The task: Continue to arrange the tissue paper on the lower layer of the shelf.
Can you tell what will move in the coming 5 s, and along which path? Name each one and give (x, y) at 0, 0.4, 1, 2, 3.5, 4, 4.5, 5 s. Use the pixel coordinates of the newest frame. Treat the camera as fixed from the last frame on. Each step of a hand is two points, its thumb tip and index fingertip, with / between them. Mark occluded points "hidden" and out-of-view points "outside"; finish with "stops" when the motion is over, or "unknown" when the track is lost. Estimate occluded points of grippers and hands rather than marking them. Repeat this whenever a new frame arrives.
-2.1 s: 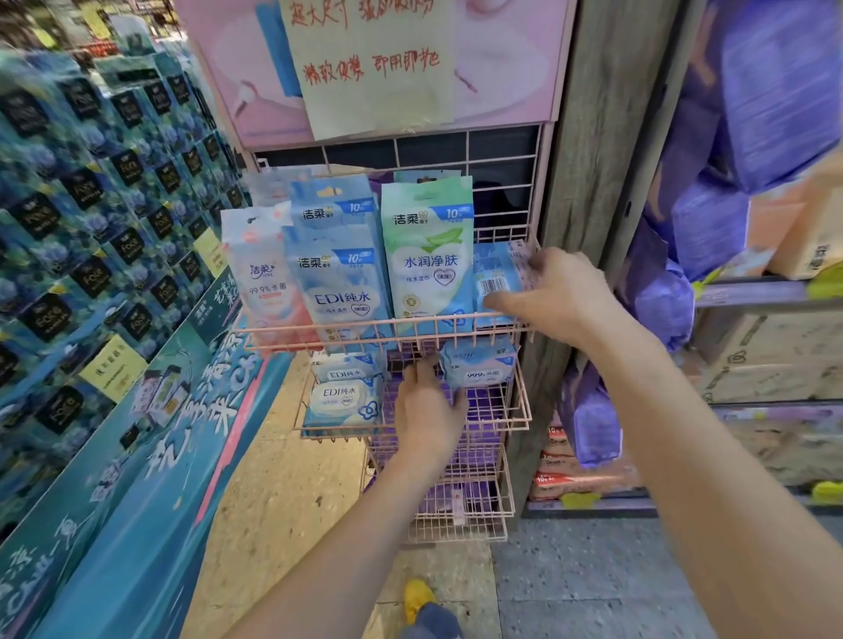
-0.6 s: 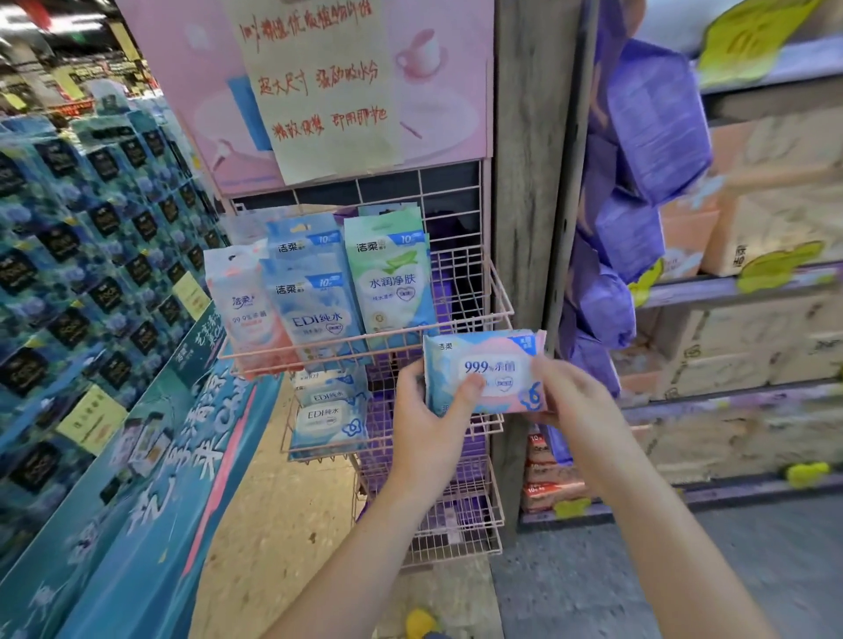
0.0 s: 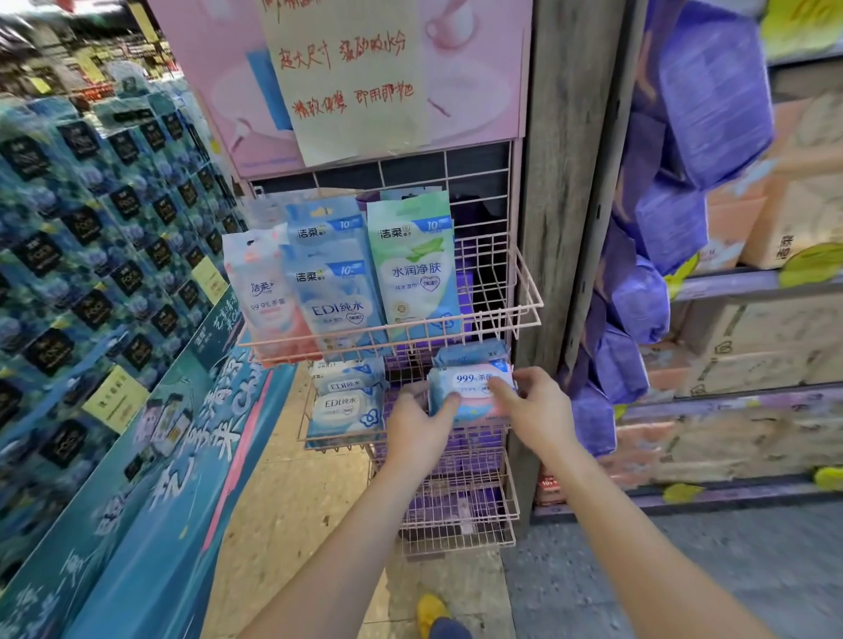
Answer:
stack of green wet wipe packs: (415, 270) (415, 270) (415, 270) (410, 262) (484, 265) (484, 262) (479, 250) (487, 261)
left hand: (455, 391)/(429, 383) (457, 404)/(451, 406) (451, 388)/(442, 374) (408, 321)/(395, 290) (500, 299)/(477, 248) (500, 298)/(451, 229) (495, 285)/(445, 213) (504, 293)/(447, 213)
right hand: (494, 377)/(509, 375) (491, 394)/(490, 390) (500, 371)/(489, 357) (409, 296)/(422, 244) (493, 292)/(483, 243) (491, 277)/(480, 236) (493, 271)/(477, 221) (494, 281)/(496, 228)

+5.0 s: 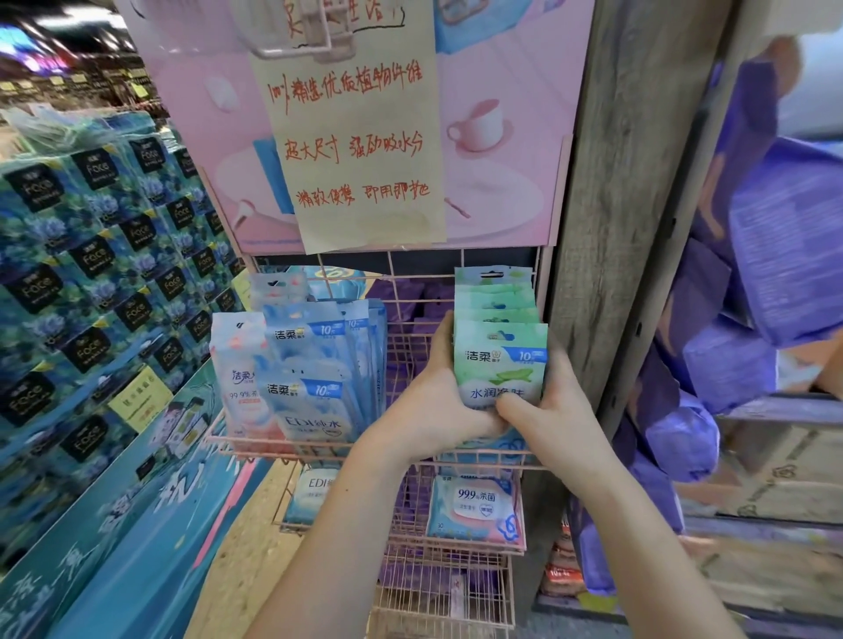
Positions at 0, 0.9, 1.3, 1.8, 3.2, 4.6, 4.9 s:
stack of blue EDI wet wipe packs: (320, 382) (327, 379) (323, 378) (360, 344) (374, 375) stops
stack of pink wet wipe packs: (244, 382) (244, 382) (244, 382) (244, 382) (244, 382) (270, 369) (271, 366)
left hand: (511, 422)/(461, 311) (294, 405)/(270, 389) (304, 405)/(282, 391) (359, 402)/(288, 281) (377, 400)/(339, 301) (281, 415)/(268, 342) (284, 414)/(259, 337)
right hand: (501, 404)/(513, 338) (311, 414)/(345, 362) (293, 416)/(345, 342) (336, 381)/(356, 299) (367, 381)/(406, 304) (278, 401)/(293, 341) (276, 401)/(290, 342)

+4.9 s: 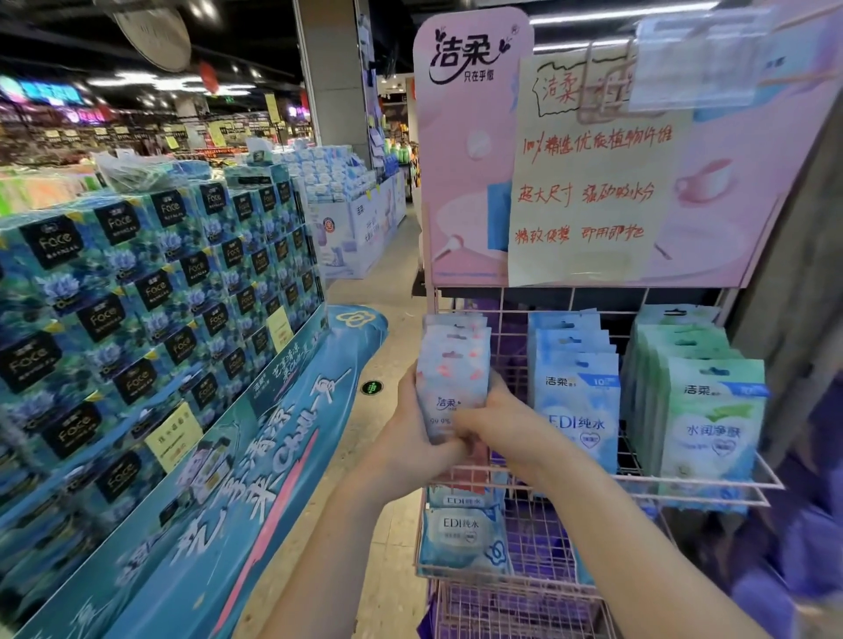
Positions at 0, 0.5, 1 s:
left hand: (465, 442)/(428, 365) (473, 433)/(465, 370) (475, 433)/(432, 361)
right hand: (462, 428)/(462, 370) (469, 418)/(455, 355) (466, 411)/(465, 370)

